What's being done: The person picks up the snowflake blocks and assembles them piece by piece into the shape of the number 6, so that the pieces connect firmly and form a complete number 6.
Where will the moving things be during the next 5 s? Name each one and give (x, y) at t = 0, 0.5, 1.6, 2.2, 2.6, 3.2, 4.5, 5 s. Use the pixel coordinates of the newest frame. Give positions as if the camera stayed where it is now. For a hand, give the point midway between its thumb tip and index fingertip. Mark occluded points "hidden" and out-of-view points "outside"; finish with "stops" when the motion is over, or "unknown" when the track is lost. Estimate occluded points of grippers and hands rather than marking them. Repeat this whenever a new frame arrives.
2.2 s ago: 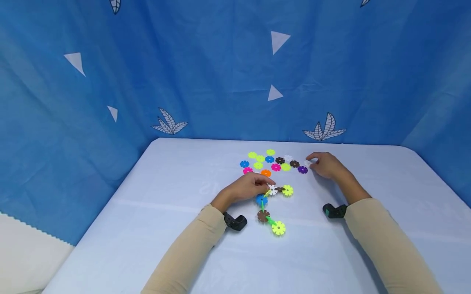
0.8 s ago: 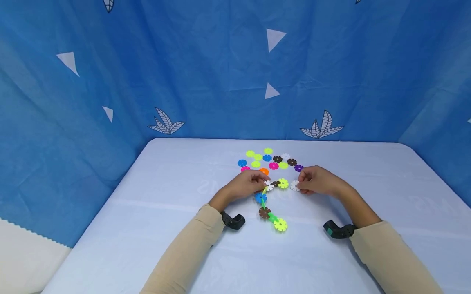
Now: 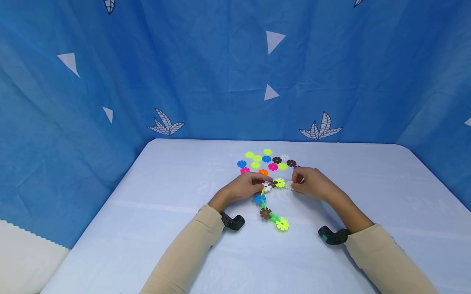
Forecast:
multicolored snowflake block chain: (260, 199) (260, 199) (261, 201) (262, 206) (264, 215) stops
white snowflake block: (289, 185) (287, 185) (285, 184) (281, 183) (279, 187) stops
purple snowflake block: (297, 167) (297, 167) (297, 167) (297, 167) (297, 167) (297, 168) (288, 188) (287, 189)
right hand: (293, 188) (289, 187) (287, 188) (284, 187) (281, 189) (299, 170) (291, 187) (288, 188)

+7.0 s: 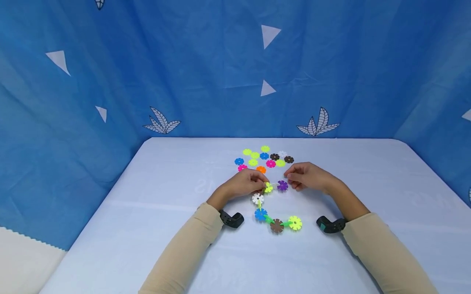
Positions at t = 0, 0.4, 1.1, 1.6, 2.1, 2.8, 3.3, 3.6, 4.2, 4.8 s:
multicolored snowflake block chain: (261, 215) (260, 215) (261, 215) (266, 214) (267, 214) (268, 214) (267, 215) (268, 215) (267, 214) (269, 221)
white snowflake block: (275, 186) (275, 187) (274, 186) (271, 182) (270, 182) (269, 182) (269, 182) (269, 182) (270, 182) (265, 185)
purple snowflake block: (283, 186) (282, 186) (281, 184) (277, 179) (275, 180) (275, 180) (276, 180) (276, 180) (275, 180) (272, 183)
brown snowflake block: (288, 159) (287, 160) (293, 171) (287, 181) (283, 181) stops
right hand: (287, 178) (290, 163) (296, 170) (291, 183) (286, 185) (285, 185) (285, 185) (286, 186) (288, 186) (291, 181)

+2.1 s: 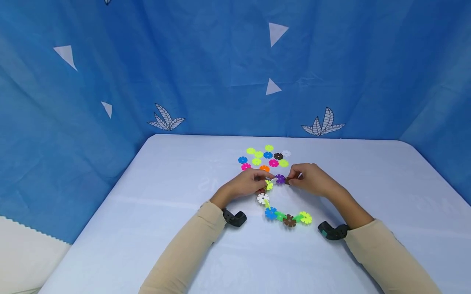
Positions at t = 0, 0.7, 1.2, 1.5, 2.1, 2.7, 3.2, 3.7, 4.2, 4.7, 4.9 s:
multicolored snowflake block chain: (271, 213) (271, 213) (271, 214) (271, 214) (271, 213) (272, 220) (273, 222) stops
white snowflake block: (274, 181) (273, 181) (273, 181) (273, 181) (274, 181) (269, 184) (269, 188) stops
purple snowflake block: (280, 179) (279, 179) (280, 179) (280, 179) (280, 179) (276, 182) (276, 185) stops
brown snowflake block: (288, 180) (285, 180) (286, 180) (287, 181) (288, 181) (285, 183) (285, 186) (284, 187) stops
neon yellow snowflake block: (283, 163) (283, 163) (283, 163) (283, 163) (283, 163) (283, 163) (283, 163) (286, 168) (292, 182) (290, 187) (291, 188)
right hand: (290, 184) (289, 184) (289, 185) (290, 186) (292, 186) (296, 181) (286, 163) (289, 168) (294, 182) (292, 187) (292, 187)

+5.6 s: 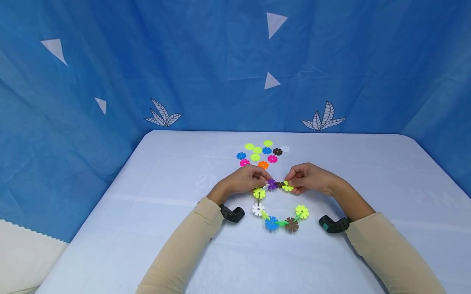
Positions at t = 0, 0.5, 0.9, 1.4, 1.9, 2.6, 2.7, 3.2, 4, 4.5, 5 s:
multicolored snowflake block chain: (272, 224) (275, 227) (276, 229) (276, 229) (276, 230) (277, 229) (278, 229) (281, 229) (285, 229) stops
neon yellow snowflake block: (287, 186) (284, 185) (283, 186) (283, 186) (279, 186) stops
white snowflake block: (286, 149) (286, 149) (286, 149) (286, 149) (298, 169) (289, 187) stops
right hand: (288, 185) (285, 183) (293, 165) (286, 152) (299, 170) (291, 189) stops

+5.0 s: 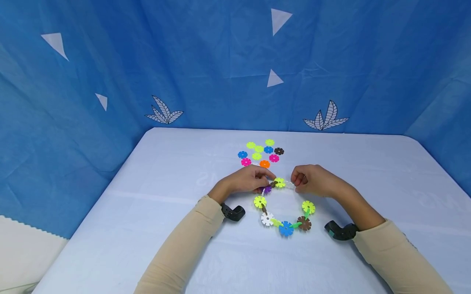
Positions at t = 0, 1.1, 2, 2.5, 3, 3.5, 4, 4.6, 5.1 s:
white snowflake block: (263, 194) (263, 194) (263, 195) (263, 195) (262, 193) (262, 193) (262, 198) (258, 204) (258, 205)
purple snowflake block: (266, 189) (267, 190) (267, 190) (267, 190) (266, 189) (265, 190) (263, 192) (258, 197) (257, 197)
brown snowflake block: (272, 185) (273, 185) (273, 185) (273, 185) (271, 184) (271, 184) (269, 186) (264, 190) (263, 191)
neon yellow snowflake block: (280, 183) (279, 183) (280, 183) (280, 184) (278, 183) (278, 182) (275, 184) (271, 187) (269, 187)
white snowflake block: (289, 185) (288, 185) (288, 185) (288, 186) (287, 185) (286, 185) (283, 185) (278, 186) (277, 185)
brown snowflake block: (279, 151) (279, 151) (294, 167) (299, 183) (298, 189) (295, 187) (291, 185) (286, 185) (284, 185)
right hand: (295, 189) (285, 152) (295, 167) (299, 183) (299, 190) (297, 188) (292, 184) (289, 183) (286, 163)

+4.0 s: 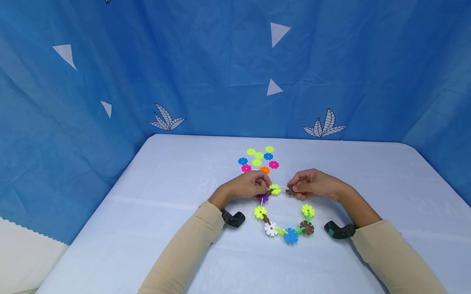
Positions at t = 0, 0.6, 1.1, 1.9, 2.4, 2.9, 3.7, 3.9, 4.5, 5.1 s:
white snowflake block: (262, 203) (259, 210) (258, 210) (258, 210) (256, 209) (256, 209) (255, 220) stops
purple snowflake block: (263, 198) (258, 202) (257, 203) (258, 203) (256, 202) (256, 202) (253, 212) stops
brown snowflake block: (269, 192) (264, 196) (263, 196) (263, 197) (261, 197) (261, 197) (255, 205) stops
neon yellow snowflake block: (274, 189) (271, 193) (269, 193) (269, 194) (268, 193) (267, 194) (260, 199) stops
white snowflake block: (283, 190) (278, 192) (277, 191) (277, 192) (276, 192) (276, 192) (268, 195) stops
brown snowflake block: (290, 191) (285, 190) (284, 191) (285, 192) (284, 192) (284, 192) (275, 193) stops
pink snowflake block: (274, 164) (274, 164) (274, 164) (274, 168) (285, 177) (295, 196) (282, 194) stops
right hand: (292, 190) (288, 189) (285, 169) (277, 170) (288, 179) (298, 200) (287, 200) (285, 201) (292, 202) (294, 198)

